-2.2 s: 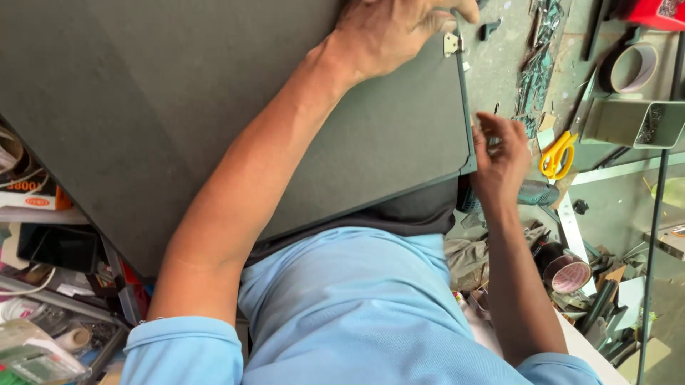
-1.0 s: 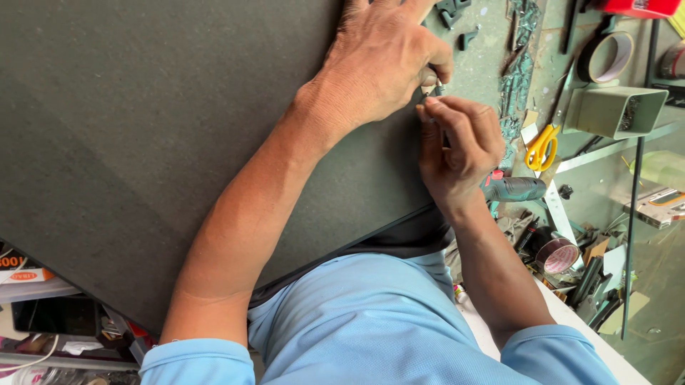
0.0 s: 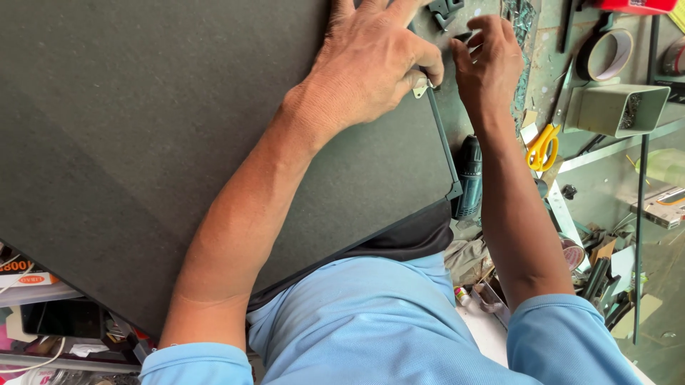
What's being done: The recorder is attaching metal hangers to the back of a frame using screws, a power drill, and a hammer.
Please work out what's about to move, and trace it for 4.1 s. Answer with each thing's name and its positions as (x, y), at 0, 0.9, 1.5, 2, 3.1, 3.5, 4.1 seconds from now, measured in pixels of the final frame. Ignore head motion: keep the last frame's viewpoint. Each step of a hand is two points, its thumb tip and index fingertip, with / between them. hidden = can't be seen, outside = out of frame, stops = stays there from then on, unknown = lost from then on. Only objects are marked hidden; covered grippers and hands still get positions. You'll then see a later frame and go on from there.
small screw: hidden hidden (458, 99) (419, 93) (420, 91) (419, 91) hidden
left hand: (427, 83)/(432, 81) (429, 87)/(432, 86) (429, 80)/(432, 75) (424, 75)/(427, 73) (425, 73)/(431, 69) (410, 69)/(432, 70) (411, 73)/(434, 74)
right hand: (458, 44)/(474, 29) (443, 34)/(454, 31) (484, 72)/(490, 75) (426, 95)/(432, 99) (425, 94)/(431, 93) (424, 96)/(432, 91) (477, 95)/(485, 89)

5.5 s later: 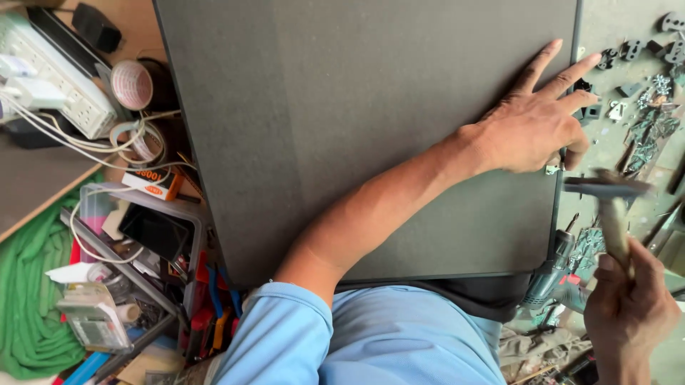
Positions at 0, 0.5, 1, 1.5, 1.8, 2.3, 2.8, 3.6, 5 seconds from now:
large dark picture frame: (375, 134) (355, 139) (362, 141) (355, 137) (347, 119) (348, 129) (360, 135) (353, 156) (350, 119)
metal ring hanger: (552, 167) (560, 154) (558, 157) (549, 160) (554, 166) (563, 158) (562, 165) (566, 170) (551, 167)
cordless power drill: (551, 273) (551, 273) (551, 273) (551, 273) (551, 273) (574, 255) outside (683, 238) outside
wooden-handled hammer: (612, 219) outside outside hidden hidden hidden hidden hidden hidden
left hand: (542, 148)/(557, 167) (555, 143)/(578, 147) (556, 148)/(577, 151) (547, 149)/(564, 159) (548, 158)/(560, 162) (553, 152)/(576, 158) (558, 159)/(580, 165) (568, 157)/(572, 164) (548, 161)/(564, 165)
right hand: (613, 257)/(626, 249) (651, 266)/(663, 255) (621, 254)/(641, 249) (559, 271)/(566, 248) (560, 297)/(578, 254) (559, 292)/(583, 257) (654, 324)/(671, 303) (684, 295)/(679, 276) (642, 302)/(656, 292)

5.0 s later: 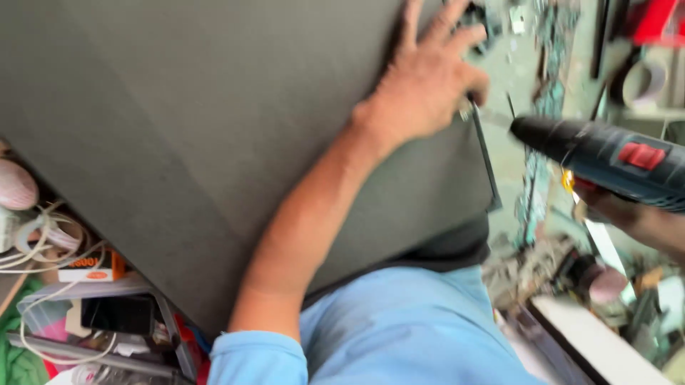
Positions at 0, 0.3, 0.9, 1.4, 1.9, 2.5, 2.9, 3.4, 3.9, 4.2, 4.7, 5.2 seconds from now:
large dark picture frame: (252, 134) (274, 130) (277, 132) (273, 138) (274, 146) (250, 123) (253, 130) (235, 125) (238, 125) (255, 129) (265, 138) (267, 151)
metal ring hanger: (466, 109) (466, 109) (476, 82) (471, 82) (471, 94) (474, 88) (467, 89) (457, 89) (445, 82) (447, 79) (446, 81) (443, 85)
cordless power drill: (621, 163) (564, 198) stops
thin metal nail: (511, 106) (511, 106) (511, 106) (496, 98) (476, 87) (479, 80) hidden hidden hidden hidden hidden hidden
left hand: (461, 103)/(476, 103) (466, 113)/(481, 97) (467, 90)/(473, 46) (441, 90)/(452, 37) (447, 87)/(455, 51) (467, 85)/(475, 67) (467, 84)/(470, 74) (456, 83)/(462, 69) (440, 70)/(441, 64) (444, 67)/(449, 60) (447, 67)/(449, 59) (442, 70)/(445, 66)
right hand: (604, 201)/(614, 187) (552, 213)/(559, 183) (549, 92)/(564, 80) (557, 70)/(563, 72) (486, 80)/(495, 77) (488, 87)/(487, 66) (478, 87)/(479, 65) (465, 129)/(471, 94) (456, 125)/(459, 91) (490, 136)/(495, 117) (471, 174)/(477, 154) (587, 153)/(578, 133)

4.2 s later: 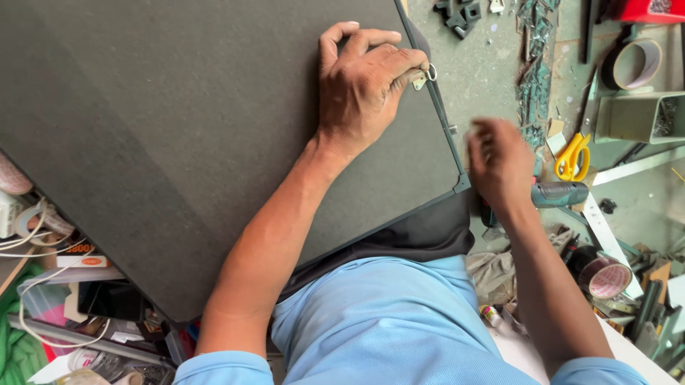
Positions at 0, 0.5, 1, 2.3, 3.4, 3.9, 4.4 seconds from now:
large dark picture frame: (236, 128) (246, 137) (249, 150) (257, 160) (250, 156) (248, 171) (251, 166)
metal ring hanger: (423, 78) (423, 79) (420, 84) (428, 82) (416, 92) (409, 97) (415, 85)
wooden-handled hammer: hidden hidden (518, 95) (553, 95) (556, 89) (557, 86) (468, 155)
left hand: (421, 66)/(425, 59) (424, 66)/(425, 58) (419, 69)/(422, 65) (444, 62)/(426, 60) (441, 69)/(435, 64) (434, 79)/(423, 83) (420, 68)/(419, 71)
right hand: (474, 135)/(478, 116) (458, 173)/(463, 153) (563, 149)/(553, 130) (535, 133)/(544, 111) (597, 157)/(595, 133) (534, 140)/(539, 123) (489, 120)/(492, 108)

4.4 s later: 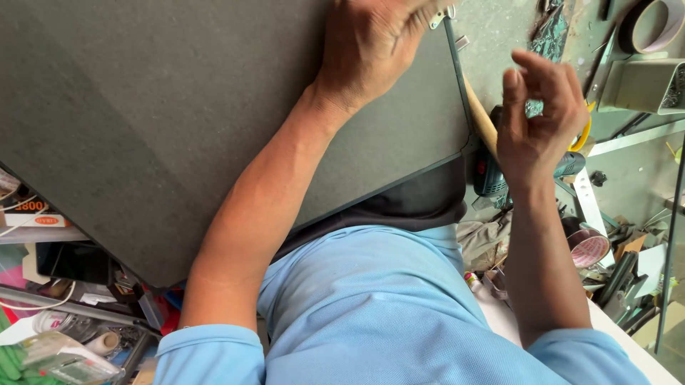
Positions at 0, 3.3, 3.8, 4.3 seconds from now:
large dark picture frame: (236, 107) hidden hidden (226, 118)
right hand: (509, 75)/(513, 62) (455, 20)/(460, 16) (456, 19)/(460, 20) (506, 51)/(512, 44)

